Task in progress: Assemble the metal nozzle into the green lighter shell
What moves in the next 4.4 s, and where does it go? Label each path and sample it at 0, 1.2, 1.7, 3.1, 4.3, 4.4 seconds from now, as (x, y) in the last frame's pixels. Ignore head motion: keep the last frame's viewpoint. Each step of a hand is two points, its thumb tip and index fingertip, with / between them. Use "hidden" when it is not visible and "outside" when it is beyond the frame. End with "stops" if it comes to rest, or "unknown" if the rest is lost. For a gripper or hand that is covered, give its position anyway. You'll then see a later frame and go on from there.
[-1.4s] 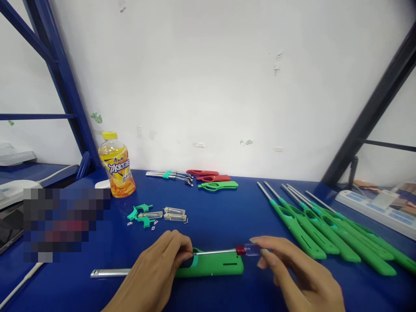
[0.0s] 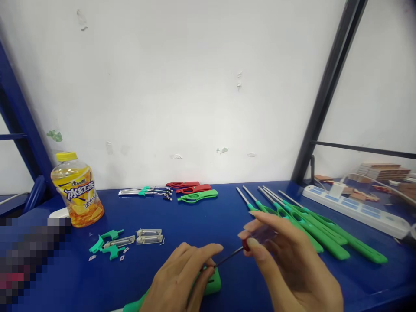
screwdriver with clear purple and red handle: (243, 248) (223, 240) (221, 242) (223, 244) (219, 255) (218, 255)
assembled long green lighter: (144, 302) (150, 296) (141, 299) (140, 299) (138, 307) (138, 307)
left hand: (211, 263)/(222, 248) (205, 267)/(219, 265) (198, 290)/(213, 277) (198, 294)/(212, 277) (200, 306)/(215, 284) (201, 309)/(215, 287)
right hand: (254, 235)/(249, 216) (227, 236)/(212, 207) (221, 238)/(209, 215) (218, 235)/(212, 217) (226, 242)/(208, 226) (225, 242)/(208, 226)

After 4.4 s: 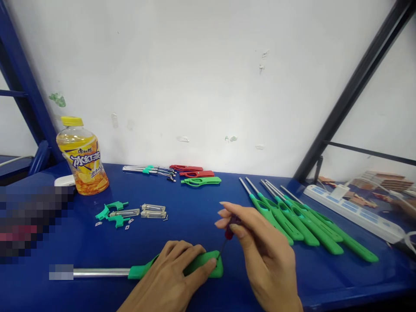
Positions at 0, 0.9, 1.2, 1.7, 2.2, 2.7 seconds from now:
left hand: (200, 279)/(215, 263) (209, 274)/(221, 258) (225, 278)/(231, 254) (199, 277)/(216, 265) (196, 279)/(218, 265) (194, 280)/(217, 265)

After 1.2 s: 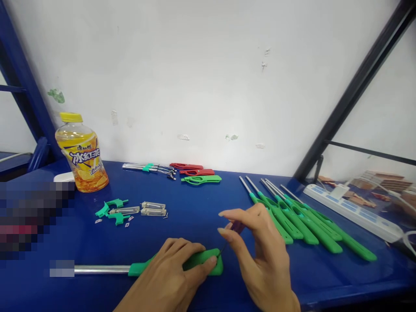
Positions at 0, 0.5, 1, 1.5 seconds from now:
left hand: (225, 276)/(231, 252) (199, 275)/(216, 263) (196, 277)/(218, 263) (194, 277)/(217, 263)

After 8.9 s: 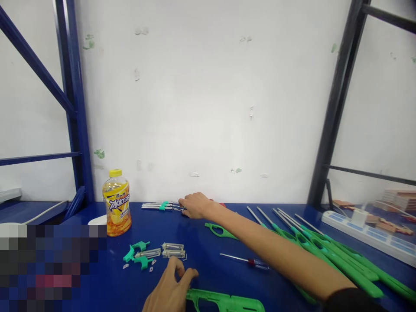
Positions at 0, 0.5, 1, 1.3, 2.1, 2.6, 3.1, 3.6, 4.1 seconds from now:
open green lighter shell half: hidden hidden (217, 309) (217, 309) (215, 311) (222, 309) (224, 308) outside outside
metal nozzle with teal collar and wires: (167, 206) (162, 210) (197, 233) (206, 281) (195, 287) (182, 291) (182, 303) stops
right hand: (182, 218)/(181, 208) (164, 218)/(163, 209) (207, 232)/(207, 235) (217, 286)/(210, 275) (206, 309)/(199, 288) outside/(209, 292) outside/(228, 311) (240, 306)/outside (238, 308)/outside

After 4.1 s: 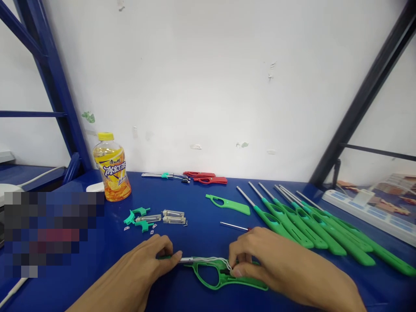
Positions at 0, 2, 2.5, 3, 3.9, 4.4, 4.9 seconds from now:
metal nozzle with teal collar and wires: (182, 260) (181, 260) (181, 261) (179, 261) (173, 260) (169, 260) (159, 263)
teal plastic trigger: (144, 225) (144, 225) (144, 225) (144, 225) (145, 228) (175, 248) (216, 274)
left hand: (172, 248)/(167, 260) (169, 247)/(164, 259) (158, 265)/(182, 259) (175, 254)/(180, 253) (131, 222)/(138, 230) unknown
right hand: (236, 269)/(233, 281) (233, 270)/(232, 281) (233, 271)/(231, 279) (232, 275)/(233, 283) (234, 280)/(236, 284) (229, 269)/(236, 280) (229, 274)/(234, 283)

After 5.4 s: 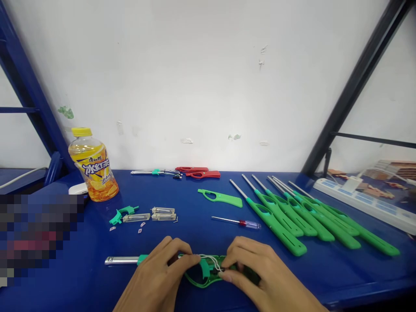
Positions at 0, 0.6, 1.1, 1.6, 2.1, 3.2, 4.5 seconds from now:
metal nozzle with teal collar and wires: (147, 259) (147, 259) (147, 258) (148, 259) (148, 258) (150, 258) (156, 254)
left hand: (178, 259)/(200, 258) (181, 262)/(200, 262) (182, 262)/(200, 262) (178, 265)/(200, 261) (180, 267)/(201, 258) (181, 266)/(203, 256) (194, 269)/(204, 257)
right hand: (218, 271)/(223, 278) (218, 271)/(223, 278) (222, 258)/(212, 259) (220, 250)/(218, 265) (224, 258)/(221, 266) (224, 267)/(224, 264) (220, 271)/(219, 275)

